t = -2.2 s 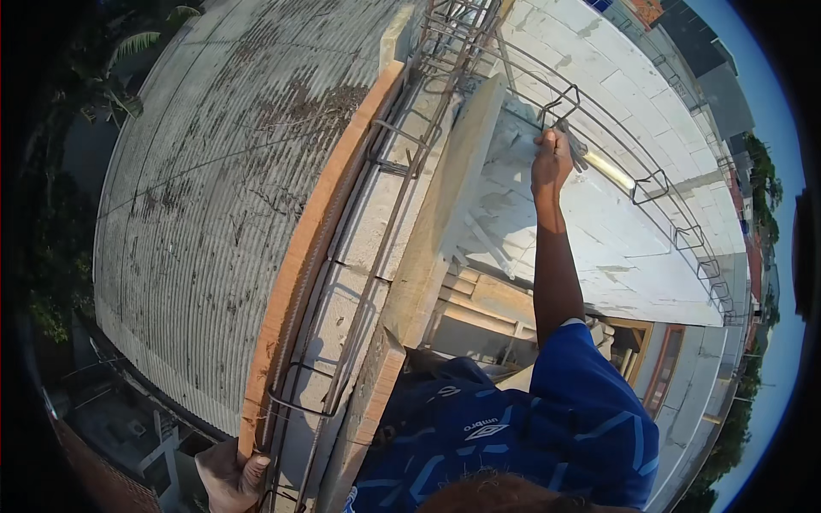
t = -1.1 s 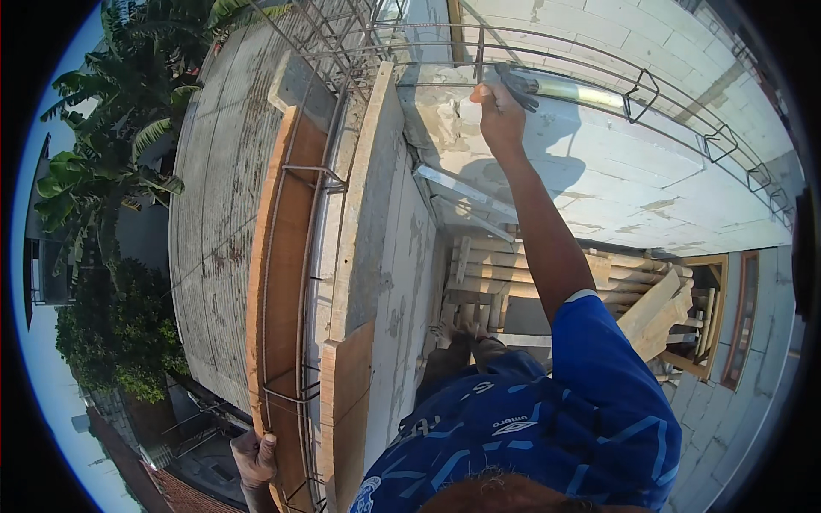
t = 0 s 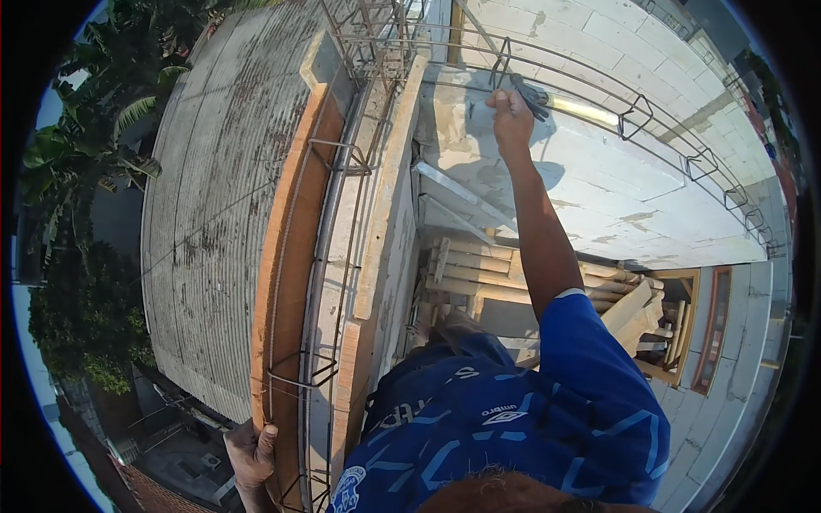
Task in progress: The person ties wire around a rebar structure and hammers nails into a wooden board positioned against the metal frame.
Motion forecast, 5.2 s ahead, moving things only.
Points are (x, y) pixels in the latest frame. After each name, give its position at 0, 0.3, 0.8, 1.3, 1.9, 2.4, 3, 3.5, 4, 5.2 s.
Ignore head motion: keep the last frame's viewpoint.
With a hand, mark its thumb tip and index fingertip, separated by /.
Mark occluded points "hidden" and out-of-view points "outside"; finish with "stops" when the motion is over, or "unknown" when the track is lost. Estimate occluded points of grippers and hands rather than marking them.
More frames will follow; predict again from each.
thin tie wire: hidden hidden hidden hidden hidden hidden (473, 105) (468, 113) (507, 116) (508, 95)
left hand: (272, 424)/(265, 433) (260, 425)/(259, 429) (261, 424)/(256, 440) (269, 424)/(256, 442) (265, 444)/(257, 456) (281, 443)/(263, 457) (267, 434)/(241, 434) (291, 223)/(296, 244) (406, 141)/(403, 159) (496, 96)/(496, 90)
right hand: (499, 92)/(491, 93) (495, 95)/(491, 102) (494, 85)/(489, 92) (493, 95)/(487, 98) (493, 108)/(490, 106) (503, 115)/(495, 116) (499, 109)/(492, 109) (495, 142)/(479, 133) (516, 136)/(503, 135) (514, 103)/(515, 101)

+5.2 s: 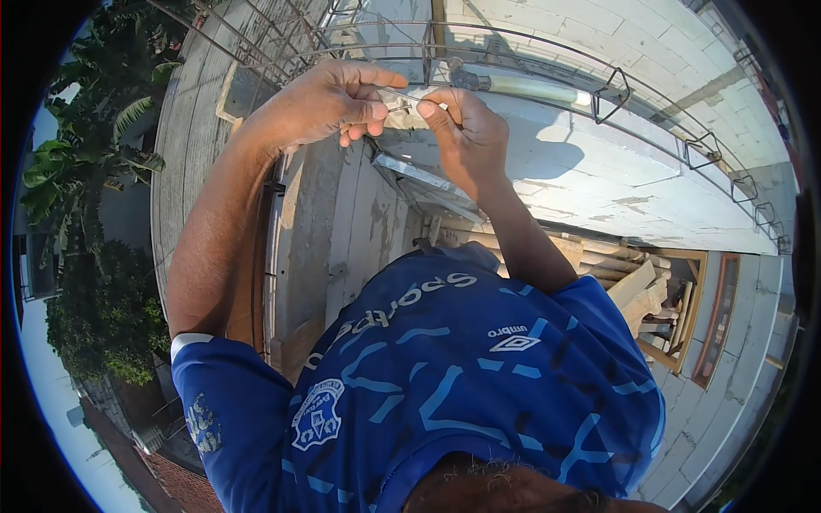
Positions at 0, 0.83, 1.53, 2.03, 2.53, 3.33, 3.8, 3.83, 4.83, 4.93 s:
thin tie wire: (413, 99) (475, 92) (495, 135) (527, 142) (503, 120) (400, 119) (389, 63) (390, 47) (337, 79) (334, 70)
small steel nail: hidden hidden hidden hidden hidden (303, 78) (374, 32) (372, 27) (327, 57) (326, 45)
left hand: (390, 106)/(402, 93) (373, 86)/(375, 81) (400, 69)/(396, 65) (396, 71)/(405, 67) (410, 114)/(417, 103) (295, 104)/(289, 87) (360, 64)/(358, 59) (358, 58)/(358, 53) (317, 66)/(322, 76) (322, 58)/(326, 69)
right hand: (421, 107)/(428, 102) (474, 104)/(464, 110) (476, 153)/(471, 154) (491, 164)/(482, 166) (464, 148)/(458, 153) (412, 150)/(403, 177) (423, 62)/(402, 72) (425, 56)/(403, 65) (391, 68)/(357, 66) (391, 59)/(358, 50)

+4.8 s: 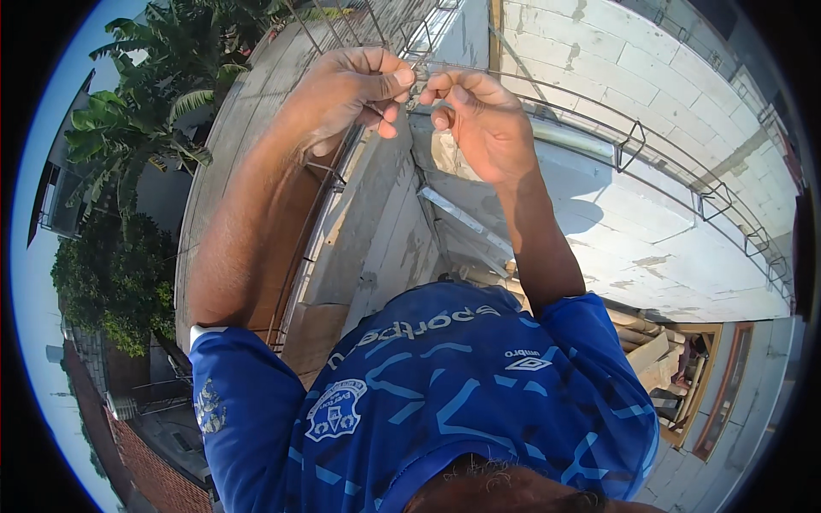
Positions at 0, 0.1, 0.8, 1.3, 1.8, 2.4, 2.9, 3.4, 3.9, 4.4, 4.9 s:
thin tie wire: (421, 87) (419, 81) (399, 93) (390, 117) (407, 116) (407, 134) (432, 123) (357, 125) (394, 126) (406, 121) (414, 119)
small steel nail: (417, 71) (417, 63) (453, 79) (402, 102) (414, 100) (412, 119) (373, 125) (337, 132) (396, 121) (403, 109) (413, 113)
left hand: (409, 74)/(409, 84) (413, 71)/(413, 80) (383, 99)/(370, 104) (397, 95)/(392, 98) (403, 107)/(400, 106) (401, 126)/(401, 122) (402, 141)/(403, 130) (333, 145)/(333, 146) (383, 135)/(380, 128) (395, 121)/(396, 111) (402, 122)/(404, 113)
right hand: (459, 87)/(436, 82) (460, 81)/(438, 71) (443, 70)/(429, 71) (405, 111)/(399, 94) (414, 129)/(412, 131) (423, 138)/(412, 150) (440, 131)/(427, 132) (389, 134)/(382, 131) (402, 131)/(397, 132) (417, 124)/(406, 126) (421, 126)/(407, 127)

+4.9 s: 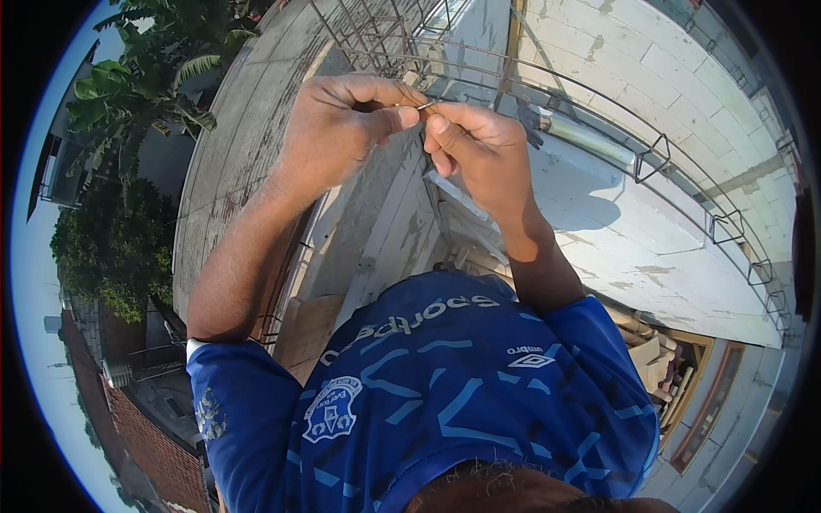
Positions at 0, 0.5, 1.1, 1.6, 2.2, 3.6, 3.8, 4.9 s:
thin tie wire: (427, 112) (436, 104) (428, 113) (410, 120) (421, 112) (440, 109) (429, 101) (422, 106)
small steel nail: (427, 105) (437, 96) (416, 106) (400, 111) (417, 110) (438, 102) (429, 94) (421, 99)
left hand: (413, 114)/(417, 104) (418, 103)/(421, 97) (397, 104)/(405, 97) (386, 114)/(394, 108) (408, 116)/(409, 108) (437, 118)/(447, 100) (429, 107)/(435, 90) (404, 107)/(422, 95)
right hand: (435, 120)/(418, 119) (439, 109)/(446, 97) (448, 120)/(449, 114) (414, 140)/(418, 141) (425, 115)/(420, 121) (452, 108)/(448, 138) (445, 96)/(456, 108) (430, 114)/(415, 125)

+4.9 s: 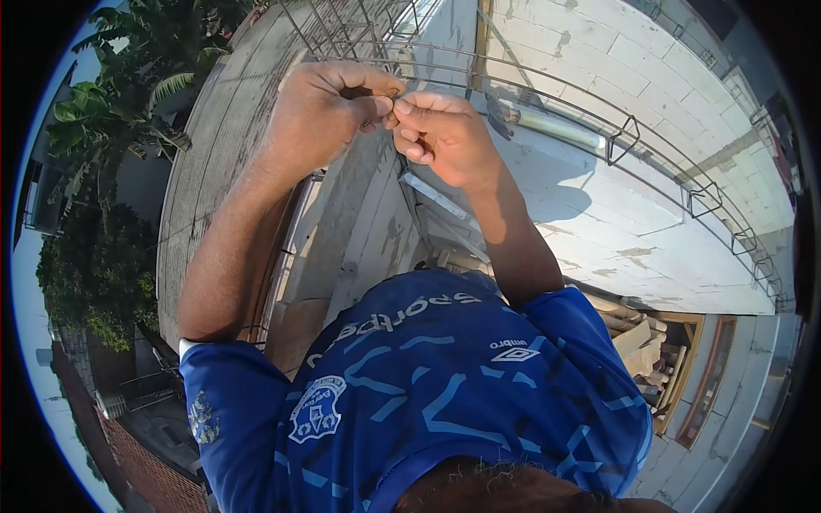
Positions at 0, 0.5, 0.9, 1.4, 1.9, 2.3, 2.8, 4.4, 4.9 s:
thin tie wire: (394, 103) (425, 97) (421, 91) (392, 106) (376, 91) (340, 150) (305, 220) (316, 170) (329, 184)
small steel nail: (393, 96) (392, 98) (392, 99) (392, 101) (371, 87) hidden hidden (159, 90) hidden
left hand: (377, 104)/(394, 92) (410, 104)/(418, 89) (410, 97)/(421, 84) (378, 105)/(390, 95) (356, 92)/(368, 85) (304, 55)/(319, 44) (251, 81)/(266, 69) (151, 94)/(162, 81) unknown
right hand: (402, 109)/(388, 121) (421, 114)/(426, 107) (429, 103)/(433, 101) (398, 125)/(400, 106) (379, 108)/(378, 100) (365, 109)/(347, 101) (379, 214)/(379, 223) (516, 171)/(514, 163) (546, 118)/(537, 105)

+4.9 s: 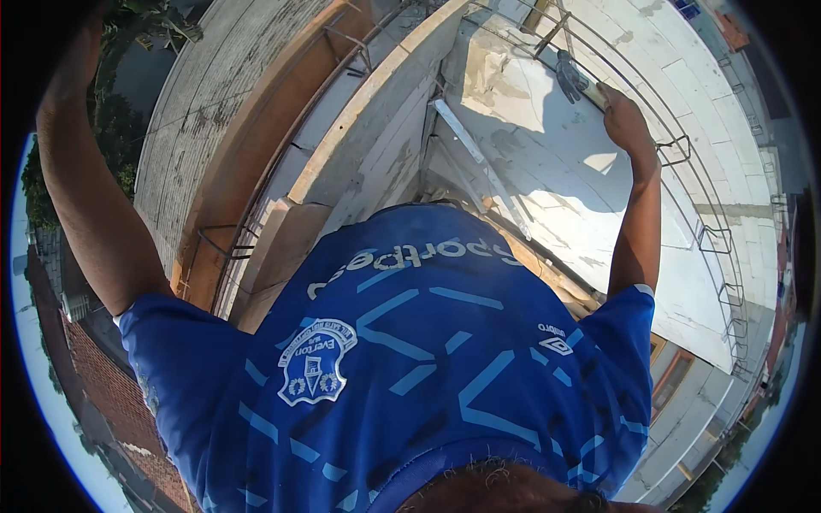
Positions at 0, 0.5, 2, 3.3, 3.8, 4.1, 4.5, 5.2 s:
claw hammer with pale handle: (594, 92) (592, 96) outside outside outside outside (322, 1) (338, 39)
thin tie wire: (376, 78) (383, 97) (390, 45) (426, 28) (456, 30) (457, 16) (457, 1) (471, 1)
small steel nail: hidden hidden hidden (354, 76) (370, 88) (373, 87) (374, 80) (377, 78)
right hand: (607, 99)/(600, 84) (592, 108)/(593, 94) outside outside outside outside outside (339, 21)/(342, 15)

